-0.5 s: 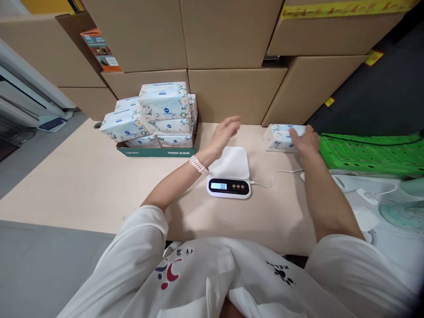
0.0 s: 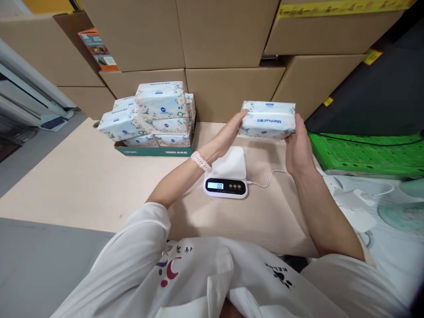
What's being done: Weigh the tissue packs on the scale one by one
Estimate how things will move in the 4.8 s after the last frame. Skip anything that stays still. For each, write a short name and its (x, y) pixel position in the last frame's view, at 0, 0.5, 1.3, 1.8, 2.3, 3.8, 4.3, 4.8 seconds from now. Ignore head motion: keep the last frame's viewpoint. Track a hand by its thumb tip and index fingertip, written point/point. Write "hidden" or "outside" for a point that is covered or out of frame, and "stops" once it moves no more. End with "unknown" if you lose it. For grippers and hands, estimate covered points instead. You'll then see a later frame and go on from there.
white floral tissue pack: (268, 120) (230, 155) (232, 153) (232, 153) (232, 153) (231, 156) (183, 73) (160, 73)
left hand: (246, 112)/(260, 115) (209, 154)/(220, 150) (191, 165)/(197, 162) (191, 165)/(198, 162) (193, 166)/(198, 164) (205, 157)/(210, 147) (156, 96)/(141, 58) (116, 73)/(118, 69)

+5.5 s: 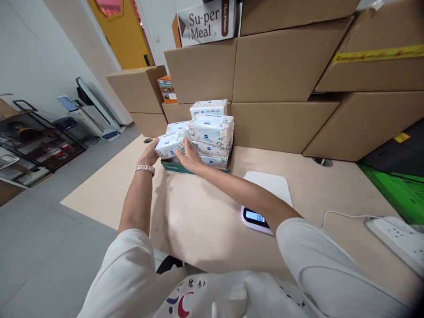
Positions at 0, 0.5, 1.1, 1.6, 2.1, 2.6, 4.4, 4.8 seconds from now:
white floral tissue pack: (170, 145) (175, 148) (280, 180) (275, 180) (275, 180) (275, 180) (346, 170) (372, 174)
left hand: (162, 134)/(164, 140) (145, 152)/(158, 144) (260, 166)/(263, 163) (237, 171)/(239, 167) (238, 171)/(244, 167) unknown
right hand: (171, 148)/(184, 138) (196, 204)/(210, 160) (312, 199)/(306, 171) (322, 196)/(312, 181) (313, 195)/(303, 184) (325, 191)/(303, 182) (374, 175)/(370, 166) (344, 179)/(366, 168)

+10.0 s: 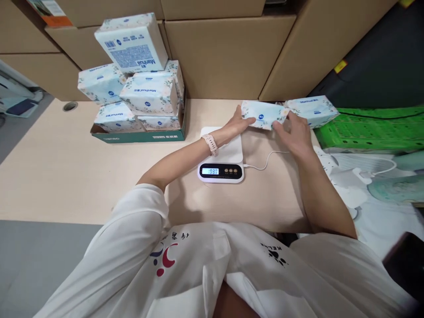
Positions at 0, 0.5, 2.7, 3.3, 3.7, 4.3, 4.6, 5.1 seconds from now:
white floral tissue pack: (264, 115) (272, 115) (263, 104) stops
white floral tissue pack: (314, 110) (311, 107) (299, 111) stops
white floral tissue pack: (150, 94) (150, 94) (222, 136) stops
left hand: (256, 117)/(244, 100) (262, 124)/(257, 100) (191, 136)/(193, 127) (183, 142)/(190, 136) (182, 142)/(191, 136) stops
right hand: (273, 120)/(278, 114) (293, 121)/(301, 104) (260, 132)/(243, 126) (270, 142)/(259, 130) (273, 138)/(257, 130) (273, 139)/(254, 132) (272, 139)/(254, 132) (269, 141)/(251, 134)

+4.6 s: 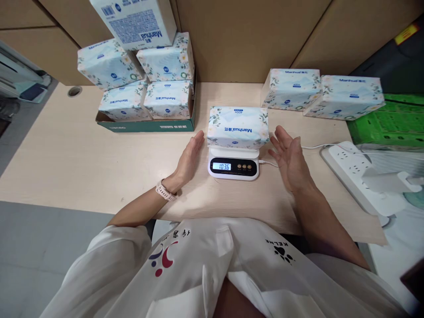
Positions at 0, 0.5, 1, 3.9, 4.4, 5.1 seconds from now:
white floral tissue pack: (166, 60) (166, 60) (166, 60) (166, 60) (164, 65) (182, 84)
left hand: (193, 134)/(202, 127) (193, 135)/(203, 128) (193, 135)/(203, 127) (144, 57)/(138, 45) (126, 34)/(143, 46) unknown
right hand: (300, 134)/(273, 124) (295, 135)/(270, 125) (297, 136)/(270, 128) (400, 48)/outside (179, 13)/(175, 44) (201, 70)/(204, 58)

